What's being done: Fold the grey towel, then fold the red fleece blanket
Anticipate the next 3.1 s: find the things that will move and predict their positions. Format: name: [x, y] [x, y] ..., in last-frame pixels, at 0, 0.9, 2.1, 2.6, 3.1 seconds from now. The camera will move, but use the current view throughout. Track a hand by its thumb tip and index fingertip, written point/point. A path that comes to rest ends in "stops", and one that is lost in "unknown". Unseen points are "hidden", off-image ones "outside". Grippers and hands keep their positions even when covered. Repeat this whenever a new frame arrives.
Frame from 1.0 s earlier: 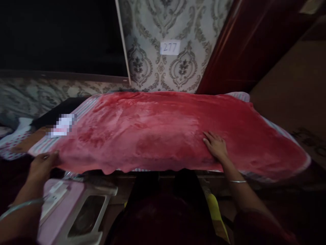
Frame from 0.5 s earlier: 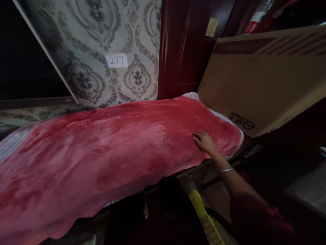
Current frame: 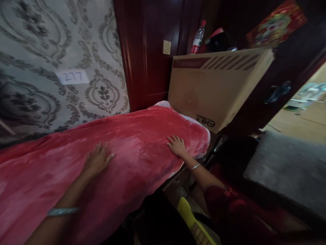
red fleece blanket: [99, 170] [126, 146] [128, 151] [134, 149] [132, 153]
left hand: [110, 155]/[105, 146] [123, 155]/[118, 148] [140, 140]/[139, 138] [142, 140]/[139, 138] [138, 134]/[137, 137]
right hand: [168, 144]/[168, 138] [186, 120]/[187, 118] [186, 117]/[186, 116] [191, 116]/[189, 114] [190, 116]/[189, 114]

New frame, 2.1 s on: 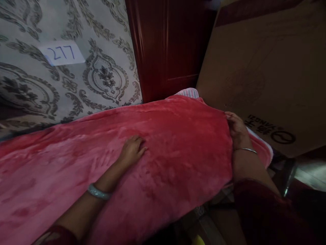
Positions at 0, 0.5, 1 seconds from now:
red fleece blanket: [122, 167] [130, 167] [130, 167]
left hand: [145, 146]/[145, 143] [147, 147]/[145, 142] [141, 139]/[141, 143]
right hand: [225, 117]/[225, 114] [233, 116]/[232, 111] [232, 116]/[231, 111]

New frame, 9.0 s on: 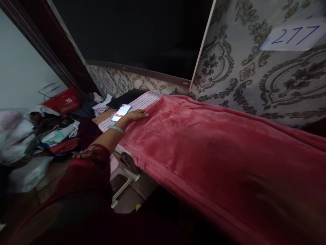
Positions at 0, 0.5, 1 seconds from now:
red fleece blanket: [229, 163] [235, 165] [253, 189]
left hand: [148, 115]/[146, 112] [133, 129]/[130, 126] [128, 132]/[122, 133]

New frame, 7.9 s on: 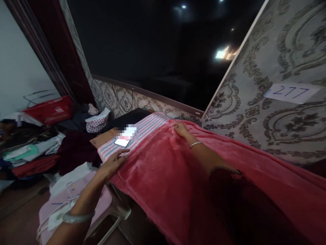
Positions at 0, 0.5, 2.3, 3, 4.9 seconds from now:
red fleece blanket: [201, 180] [194, 176] [256, 213] [260, 224] [235, 183]
left hand: [130, 155]/[130, 151] [123, 159]/[122, 154] [130, 155]/[124, 156] [131, 153]/[126, 153] [166, 126]/[162, 126]
right hand: [173, 127]/[171, 127] [174, 118]/[175, 120] [203, 182]/[197, 171] [208, 241]/[195, 231] [251, 169]/[252, 170]

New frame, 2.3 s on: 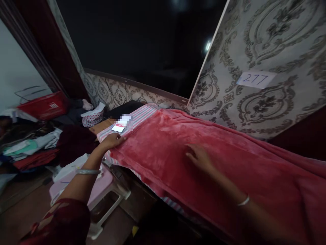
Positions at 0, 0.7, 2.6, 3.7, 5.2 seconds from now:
red fleece blanket: [216, 167] [220, 175] [210, 155] hidden [219, 168]
left hand: [125, 139]/[119, 141] [126, 139]/[121, 139] [157, 116]/[153, 116] unknown
right hand: [185, 156]/[181, 148] [185, 192]/[177, 188] [225, 146]/[227, 147] [212, 140]/[213, 136] [214, 195]/[205, 187]

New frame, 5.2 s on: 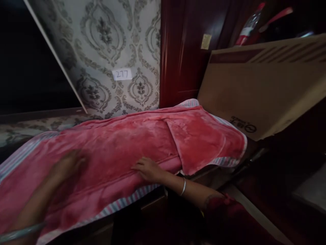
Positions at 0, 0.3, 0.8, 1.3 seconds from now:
red fleece blanket: [127, 153] [127, 153] [143, 142] [136, 146]
left hand: [83, 159]/[83, 150] [138, 136]/[137, 129] [143, 137]/[142, 131] [143, 138]/[142, 132]
right hand: [136, 170]/[130, 171] [190, 140]/[186, 136] [216, 131]/[217, 133] [159, 148]/[157, 143]

